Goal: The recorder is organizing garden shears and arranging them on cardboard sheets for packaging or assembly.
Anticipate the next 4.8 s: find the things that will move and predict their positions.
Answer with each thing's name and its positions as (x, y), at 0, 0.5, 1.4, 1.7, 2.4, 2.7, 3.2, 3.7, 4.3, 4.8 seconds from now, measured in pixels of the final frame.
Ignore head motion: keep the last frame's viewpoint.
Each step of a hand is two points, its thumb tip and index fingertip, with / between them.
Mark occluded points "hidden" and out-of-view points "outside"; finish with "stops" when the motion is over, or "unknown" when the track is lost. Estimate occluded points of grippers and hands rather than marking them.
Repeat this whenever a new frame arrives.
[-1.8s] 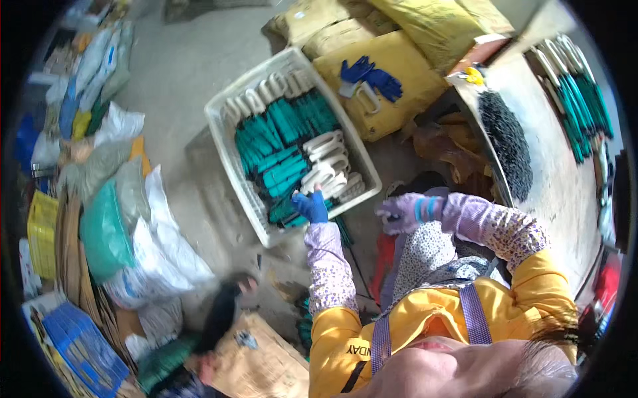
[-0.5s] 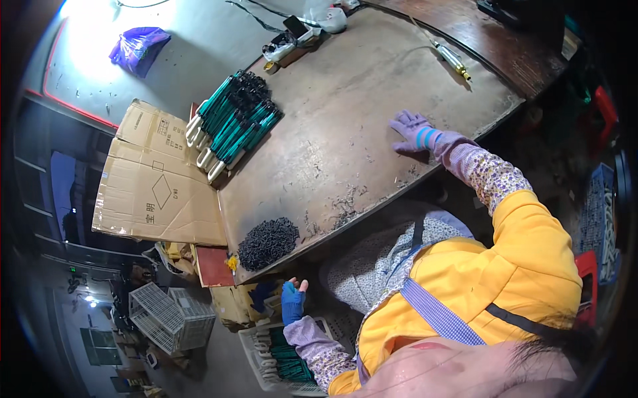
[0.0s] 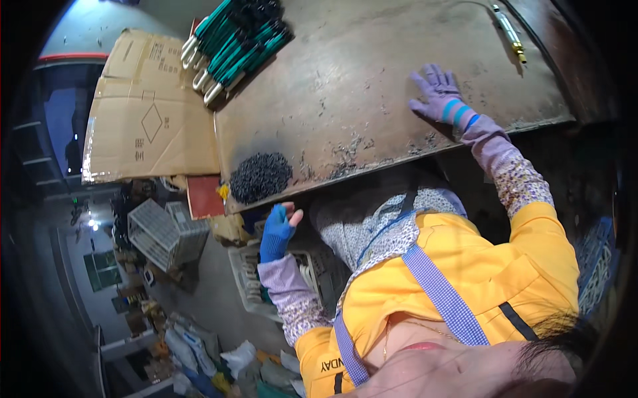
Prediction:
small dark blue wad: hidden hidden hidden (339, 147) (317, 137) (321, 142) (329, 150) (337, 175) (330, 107) (335, 151)
left hand: (300, 214)/(292, 207) (317, 218)/(315, 213) (300, 186)/(295, 186) (299, 186)/(294, 187) (302, 184)/(298, 185) (301, 185)/(298, 186) (303, 189)/(301, 190) (300, 183)/(297, 183) stops
right hand: (415, 102)/(419, 75) (295, 162)/(293, 164) (290, 152)/(295, 156) (326, 151)/(335, 151) (310, 137)/(313, 141) (249, 127)/(249, 129) (319, 144)/(319, 151) (331, 166)/(330, 172) (320, 100)/(320, 104) (331, 139)/(325, 142)

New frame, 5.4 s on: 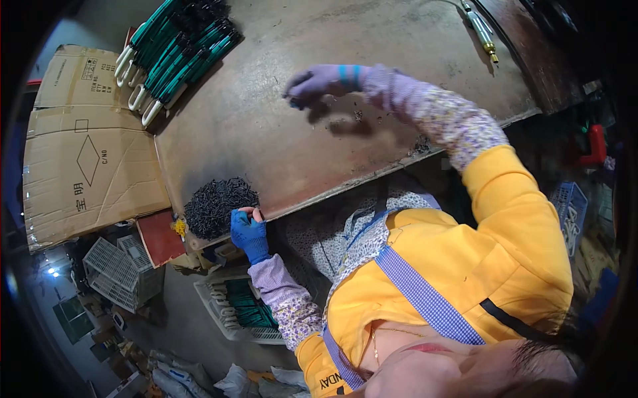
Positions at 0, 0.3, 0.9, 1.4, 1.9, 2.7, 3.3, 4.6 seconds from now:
clump of grey scrap shavings: (359, 123) (359, 123) (408, 146) (453, 172) (419, 110) (419, 110) hidden (445, 120)
small dark blue wad: (298, 103) (339, 126) (269, 89) (298, 131) (329, 179) (337, 88) (341, 120) (398, 108)
left hand: (255, 212)/(252, 213) (253, 208)/(251, 209) (270, 211)/(267, 213) (291, 201)/(290, 204) (258, 204)/(256, 209) (250, 209)/(248, 214) unknown
right hand: (291, 96)/(285, 97) (336, 122)/(334, 128) (260, 87)/(254, 87) (438, 144)/(427, 146) (322, 168)/(316, 172) (333, 74)/(327, 75) (341, 122)/(330, 120) (401, 102)/(391, 102)

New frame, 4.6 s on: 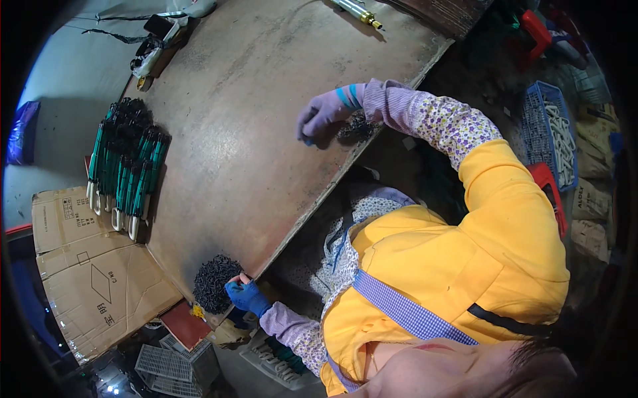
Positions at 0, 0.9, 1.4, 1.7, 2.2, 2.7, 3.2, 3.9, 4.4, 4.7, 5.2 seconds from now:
clump of grey scrap shavings: (355, 127) (351, 134) (353, 132) (354, 119) (357, 115) (357, 115) (357, 115) (360, 118) (310, 174) (384, 110) hidden
right hand: (310, 135)/(303, 139) (358, 138)/(346, 120) (361, 139)/(353, 133) (365, 122)/(361, 122) (399, 107)/(395, 104) (422, 108)/(421, 98) (362, 87)/(358, 81) (319, 119)/(321, 122) (280, 181)/(283, 183) (356, 113)/(363, 114) (393, 98)/(392, 104)

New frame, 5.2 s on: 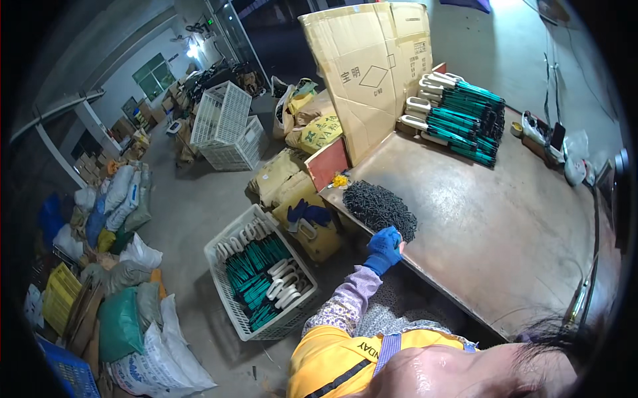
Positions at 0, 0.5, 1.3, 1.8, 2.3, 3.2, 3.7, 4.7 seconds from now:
left hand: (402, 242)/(398, 242) (410, 243)/(406, 242) (414, 229)/(411, 229) (401, 220)/(397, 222) (405, 222)/(401, 224) (424, 224)/(420, 226) (485, 216)/(490, 234) (518, 247)/(514, 257)
right hand: (527, 335)/(522, 336) (536, 338)/(537, 339) (527, 332)/(532, 332) (537, 322)/(540, 322) (540, 348)/(541, 345) (532, 287)/(546, 284) (526, 292)/(541, 288) (517, 280)/(531, 278)

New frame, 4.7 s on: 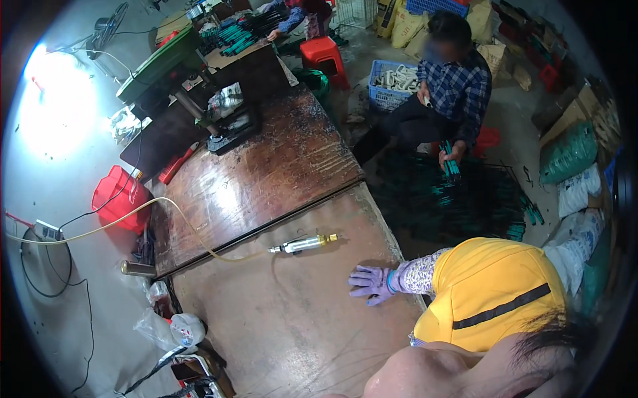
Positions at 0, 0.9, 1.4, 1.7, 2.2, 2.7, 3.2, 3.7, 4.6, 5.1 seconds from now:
bundle of teal folding frames with white loop handles: outside outside outside outside outside outside outside outside outside (343, 379)
left hand: (373, 339)/(370, 327) (386, 372)/(382, 370) outside outside outside outside outside outside outside (364, 371)/(357, 356)
right hand: (370, 301)/(353, 291) (365, 300)/(349, 292) outside outside outside outside outside outside outside (327, 374)/(336, 361)

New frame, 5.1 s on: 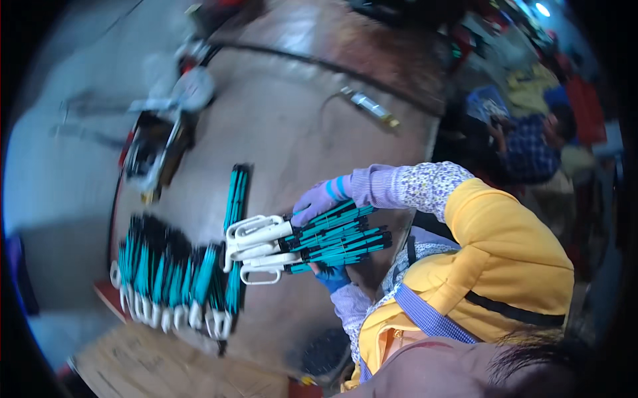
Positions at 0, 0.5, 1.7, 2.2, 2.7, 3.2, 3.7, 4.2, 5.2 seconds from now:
bundle of teal folding frames with white loop handles: (304, 242) (330, 152) (346, 167) stops
yellow rubber band: hidden hidden hidden hidden hidden hidden (327, 377) (328, 382) (319, 397)
left hand: (308, 261)/(309, 242) (346, 185)/(353, 177) (318, 371)/(317, 368) (253, 333)/(249, 331) (314, 369)/(311, 372) (333, 378)/(328, 384) (330, 377)/(326, 380) (331, 382)/(331, 383) outside
right hand: (296, 222)/(304, 222) (294, 161)/(296, 149) (333, 243)/(316, 227) (287, 241)/(274, 221) (301, 238)/(284, 227) (298, 213)/(282, 204) unknown

